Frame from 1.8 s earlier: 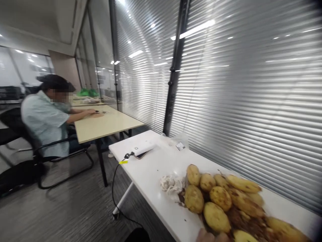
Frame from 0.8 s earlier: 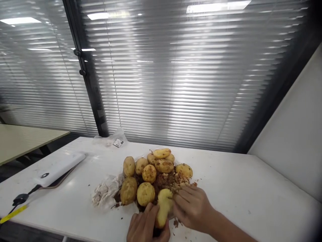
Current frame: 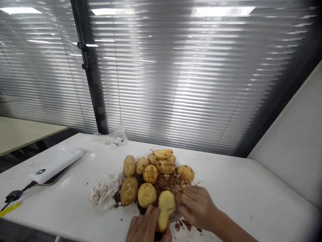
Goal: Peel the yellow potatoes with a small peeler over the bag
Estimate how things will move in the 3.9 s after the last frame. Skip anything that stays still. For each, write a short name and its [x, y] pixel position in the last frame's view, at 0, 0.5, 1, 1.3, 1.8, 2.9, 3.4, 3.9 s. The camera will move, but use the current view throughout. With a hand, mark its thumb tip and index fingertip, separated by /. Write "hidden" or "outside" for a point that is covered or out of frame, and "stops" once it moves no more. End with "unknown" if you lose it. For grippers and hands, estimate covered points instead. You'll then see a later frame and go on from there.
small dark peeler: hidden [173, 206] [177, 193] [189, 206] [178, 211] [179, 201] [178, 210] [173, 198]
right hand: [183, 197]/[184, 205] [179, 202]/[181, 210] [181, 192]/[186, 202] [195, 208]/[194, 213] [187, 216]/[181, 210] [189, 209]/[182, 206] [187, 214]/[180, 214] [181, 202]/[181, 208]

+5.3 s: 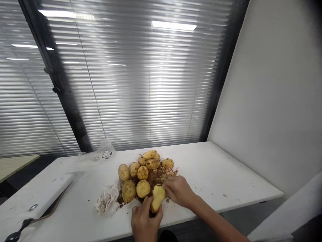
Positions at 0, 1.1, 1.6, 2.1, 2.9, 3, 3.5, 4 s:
small dark peeler: [161, 185] [160, 190] [159, 191] [162, 189] [165, 184] [163, 192] [162, 190] [165, 176]
right hand: [166, 184]/[167, 189] [164, 188]/[165, 194] [163, 188]/[164, 194] [167, 190]/[168, 194] [169, 190]/[169, 194] [168, 191]/[169, 196] [168, 191]/[168, 195] [167, 183]/[168, 188]

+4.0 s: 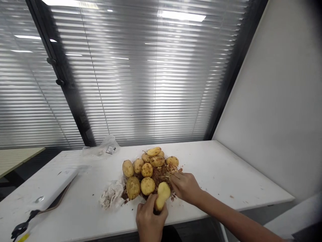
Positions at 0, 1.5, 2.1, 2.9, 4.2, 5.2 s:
partly peeled yellow potato: [162, 196] [168, 183] [170, 188] [170, 191] [166, 188] [166, 187]
small dark peeler: [171, 175] [185, 185] [178, 187] [172, 183] [168, 181] [168, 185]
left hand: [159, 203]/[158, 196] [166, 182]/[163, 189] [163, 200]/[170, 193] [172, 203]/[175, 196] [168, 201]/[173, 199] [167, 194]/[166, 191]
right hand: [173, 182]/[174, 187] [189, 189]/[184, 189] [185, 192]/[178, 188] [176, 187]/[170, 182] [173, 186]/[168, 189] [172, 188]/[167, 190]

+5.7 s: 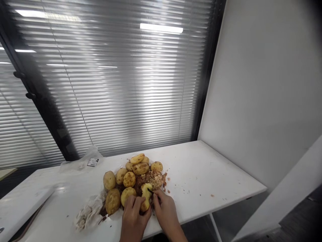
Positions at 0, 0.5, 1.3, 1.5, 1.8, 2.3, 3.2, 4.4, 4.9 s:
small dark peeler: [151, 192] [151, 188] [151, 189] [151, 188] [150, 189] [151, 193] [152, 192] [151, 190] [157, 179]
small yellow potato slice: hidden hidden hidden hidden hidden [150, 187] [153, 186] [153, 185] [151, 177]
right hand: [157, 193]/[151, 196] [155, 192]/[150, 191] [154, 193]/[149, 196] [154, 193]/[150, 195] [154, 195]/[150, 195] [155, 197]/[151, 202] [156, 196]/[154, 202] [154, 191]/[153, 196] [161, 180]/[159, 180]

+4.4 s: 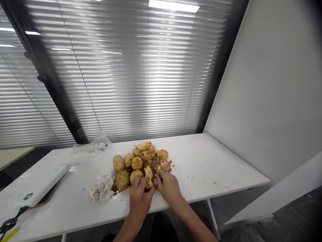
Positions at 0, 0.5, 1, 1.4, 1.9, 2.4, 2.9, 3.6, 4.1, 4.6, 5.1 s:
small dark peeler: [157, 174] [163, 164] [163, 161] [162, 160] [160, 162] [160, 159] [168, 160] [167, 160] [163, 158] [172, 167] [168, 170]
small yellow potato slice: [158, 169] [157, 162] [156, 162] [156, 161] [156, 163] [154, 161] [160, 159] [161, 160] [154, 165] stops
right hand: [159, 175]/[158, 179] [166, 166]/[164, 166] [165, 161]/[163, 163] [165, 161]/[163, 164] [162, 163]/[162, 166] [163, 160]/[164, 166] [170, 160]/[169, 163] [166, 160]/[168, 161] [160, 159]/[164, 157] [178, 169]/[175, 167] [170, 169]/[167, 174]

